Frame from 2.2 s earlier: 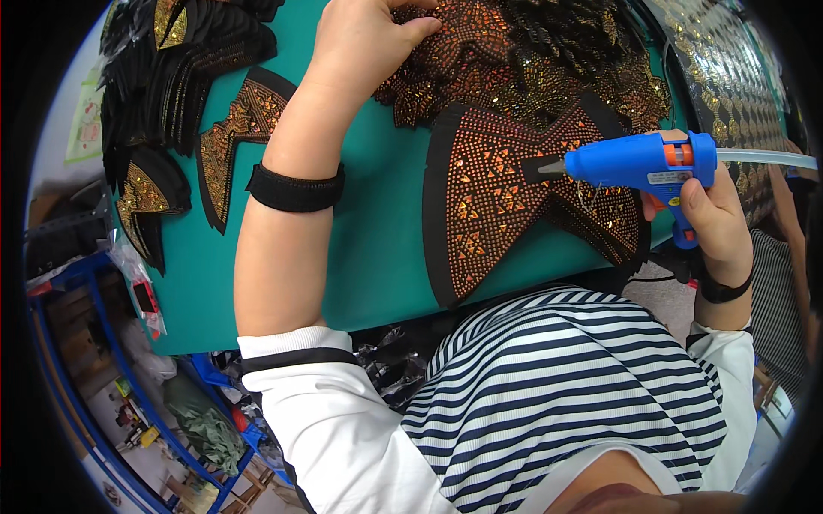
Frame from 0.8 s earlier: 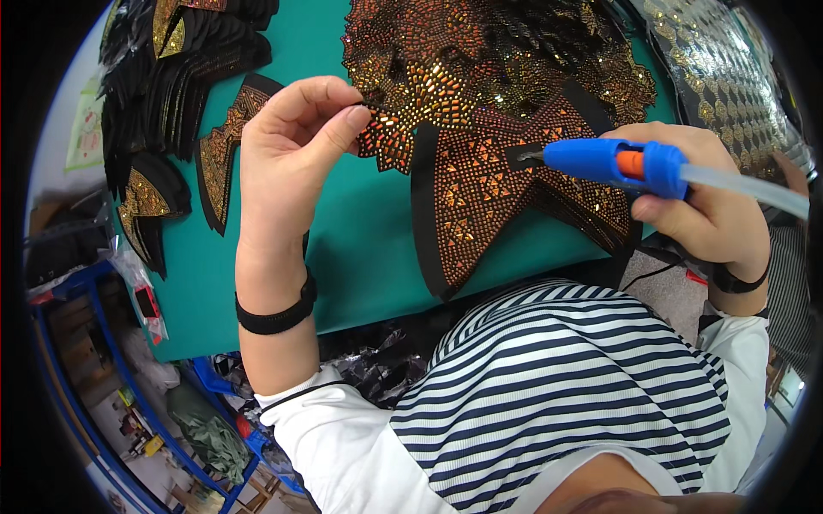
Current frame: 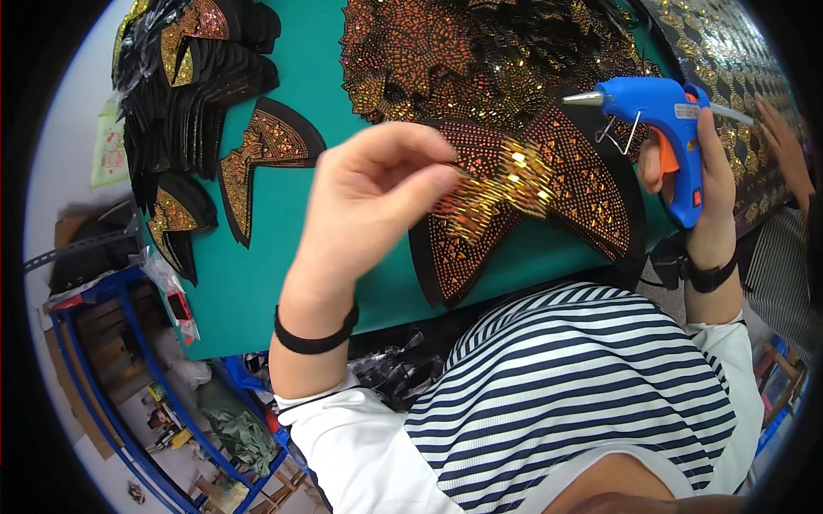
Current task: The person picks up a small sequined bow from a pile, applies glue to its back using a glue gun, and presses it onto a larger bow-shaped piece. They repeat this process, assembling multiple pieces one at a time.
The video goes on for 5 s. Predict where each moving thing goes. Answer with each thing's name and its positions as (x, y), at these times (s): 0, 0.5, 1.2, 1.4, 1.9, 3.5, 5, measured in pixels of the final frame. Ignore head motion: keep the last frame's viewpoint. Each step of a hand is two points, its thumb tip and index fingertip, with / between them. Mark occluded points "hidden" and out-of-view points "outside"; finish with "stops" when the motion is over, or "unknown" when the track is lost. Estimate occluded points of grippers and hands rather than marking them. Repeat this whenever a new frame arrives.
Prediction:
blue hot glue gun: (658, 118) (634, 145) (632, 149) (637, 153) (641, 166) (637, 152) (645, 165)
small sequined bow: (495, 190) (519, 183) (519, 171) (525, 167) (519, 171) stops
left hand: (449, 174)/(449, 150) (488, 170)/(484, 154) (477, 154)/(477, 133) (511, 213)/(518, 164) (526, 246)/(522, 178) (482, 227)/(491, 197) (518, 250)/(519, 176)
right hand: (706, 110)/(641, 112) (692, 138)/(619, 141) (690, 140)/(618, 142) (691, 145)/(621, 151) (702, 158)/(624, 155) (695, 144)/(618, 145) (708, 159)/(626, 153)

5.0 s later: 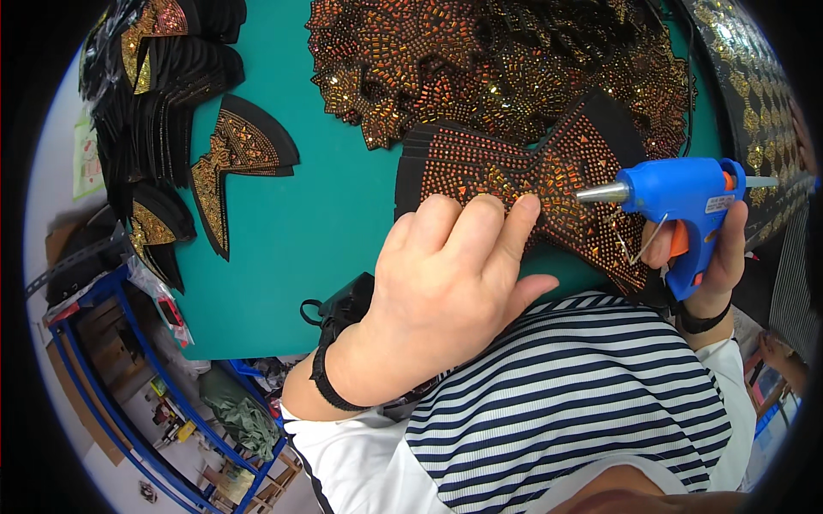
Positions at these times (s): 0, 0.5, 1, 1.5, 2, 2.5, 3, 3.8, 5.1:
blue hot glue gun: (682, 198) (678, 193) (685, 179) (662, 194) (652, 167) (641, 155) (633, 135) (681, 177) (691, 202)
left hand: (526, 284)/(534, 202) (447, 216)/(415, 157) (427, 216)/(392, 140) (363, 196)/(359, 158) (348, 178)/(350, 154) (321, 150)/(318, 118) (405, 206)/(419, 160) (458, 269)/(472, 228) (531, 291)/(537, 216)
right hand: (751, 205)/(661, 179) (740, 197)/(654, 179) (735, 188)/(654, 173) (699, 192)/(633, 197) (691, 165)/(614, 157) (682, 159)/(600, 151) (673, 132)/(593, 143) (738, 184)/(654, 165) (751, 209)/(657, 172)

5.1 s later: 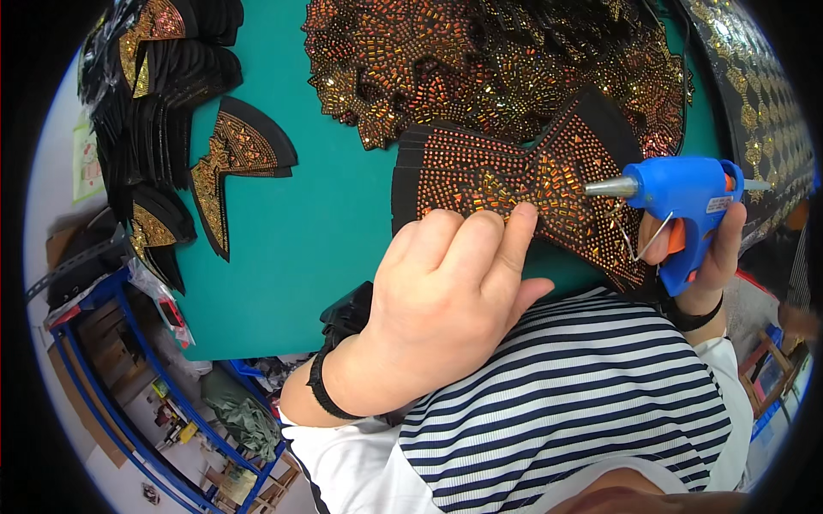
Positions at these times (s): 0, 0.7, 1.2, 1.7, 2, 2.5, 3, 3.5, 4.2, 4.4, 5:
blue hot glue gun: (687, 197) (685, 184) (676, 172) (713, 170) (695, 159) (695, 167) (664, 193) (669, 193) (663, 187) (669, 187) (663, 196)
small sequined bow: (530, 195) (530, 195) (530, 195) (390, 177) (214, 173) (212, 165) stops
large black-edged sequined bow: (530, 193) (530, 193) (530, 193) (391, 176) (214, 172) (212, 165) stops
small sequined bow: hidden hidden hidden hidden hidden hidden (400, 40) (388, 62) (399, 83) (404, 134) (445, 220)
left hand: (525, 287)/(530, 212) (480, 260)/(474, 191) (413, 219)/(388, 159) (289, 224)/(275, 194) (193, 202)/(186, 193) (195, 193)/(185, 193) (378, 70)/(341, 46) (328, 56)/(322, 49) (330, 80)/(329, 58) (339, 145)/(331, 117) (411, 201)/(407, 160)
right hand: (748, 202)/(652, 166) (745, 198)/(653, 161) (733, 185)/(652, 165) (757, 185)/(690, 144) (741, 173)/(676, 137) (738, 174)/(667, 149) (726, 201)/(645, 177) (731, 206)/(647, 181) (730, 198)/(643, 171) (733, 199)/(645, 174) (727, 212)/(653, 189)

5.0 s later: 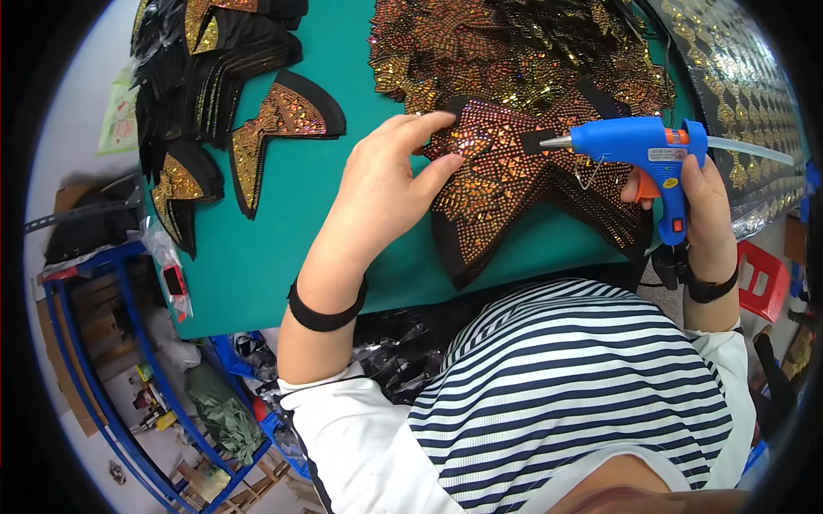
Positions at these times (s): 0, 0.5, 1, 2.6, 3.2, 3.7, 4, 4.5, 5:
blue hot glue gun: (643, 149) (642, 135) (632, 134) (627, 135) (668, 79) (638, 130) (639, 133) (639, 136) (642, 143)
small sequined bow: (473, 173) (465, 196) (470, 181) (473, 192) (494, 179) (533, 152) (533, 154) (536, 153) (544, 147)
left hand: (447, 155)/(448, 122) (432, 171)/(430, 142) (435, 173)/(429, 146) (437, 182)/(432, 160) (454, 172)/(450, 144) (500, 143)/(489, 130) (503, 138)/(492, 122) (503, 134)/(490, 118) (542, 212)/(536, 146)
right hand: (692, 149)/(637, 150) (682, 137)/(641, 113) (677, 139)/(636, 123) (643, 182)/(633, 122) (714, 66)/(663, 83) (684, 121)/(626, 143) (686, 124)/(627, 145) (688, 125)/(627, 133) (693, 129)/(630, 136)

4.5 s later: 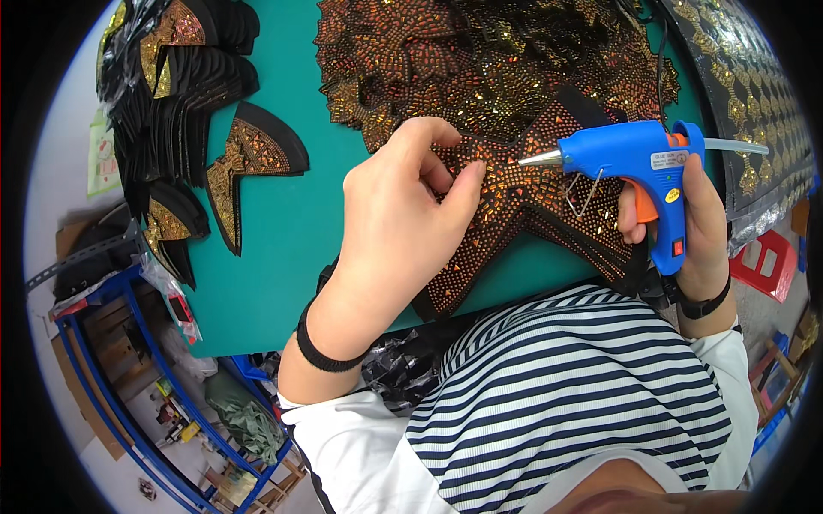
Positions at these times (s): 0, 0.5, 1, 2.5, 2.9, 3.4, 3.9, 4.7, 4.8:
blue hot glue gun: (635, 158) (638, 165) (642, 165) (645, 161) (647, 164) (646, 162) (647, 153) (660, 143) (660, 142)
small sequined bow: (512, 182) (519, 178) (519, 178) (519, 178) (519, 178) (519, 178) (519, 178) (234, 162) (239, 157)
large black-edged sequined bow: (513, 182) (513, 182) (513, 182) (513, 182) (513, 182) (513, 182) (513, 182) (227, 169) (231, 164)
left hand: (470, 167)/(453, 150) (518, 253)/(508, 181) (525, 260)/(511, 179) (514, 254)/(514, 183) (523, 261)/(516, 181) (532, 281)/(509, 183) (430, 195)/(400, 142) (208, 187)/(199, 175) (209, 185)/(200, 174)
right hand: (697, 147)/(621, 151) (703, 150)/(625, 154) (708, 152)/(626, 155) (710, 155)/(627, 155) (713, 158)/(631, 155) (709, 156)/(629, 156) (700, 142)/(630, 152) (706, 142)/(640, 140) (705, 142)/(640, 141)

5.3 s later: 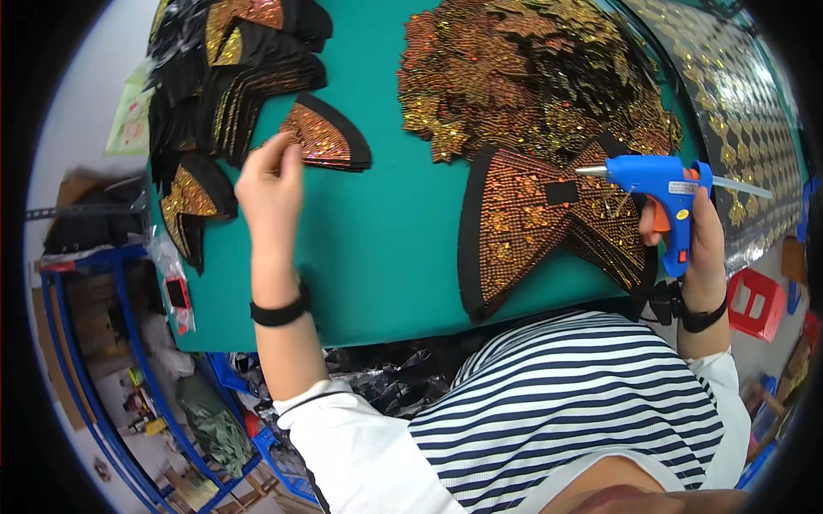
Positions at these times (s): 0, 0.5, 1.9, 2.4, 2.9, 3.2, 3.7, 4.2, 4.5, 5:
blue hot glue gun: (661, 185) (654, 207) (646, 192) (652, 189) (643, 189) (640, 199) (698, 170) (665, 195) stops
small sequined bow: hidden (489, 75) (491, 203) (494, 203) (491, 196) (489, 193) (548, 217) (560, 207) (561, 200) (567, 198)
left hand: (298, 148)/(293, 136) (479, 82)/(454, 48) (463, 201)/(452, 176) (466, 198)/(455, 173) (461, 196)/(450, 172) (459, 191)/(448, 167) (518, 211)/(514, 178) (539, 199)/(534, 174) (540, 189)/(539, 163) (540, 188)/(543, 157)
right hand: (708, 179)/(653, 180) (696, 208)/(644, 207) (679, 197)/(648, 187) (680, 204)/(654, 184) (660, 227)/(642, 178) (653, 234)/(633, 190) (735, 174)/(686, 169) (710, 190)/(647, 187) stops

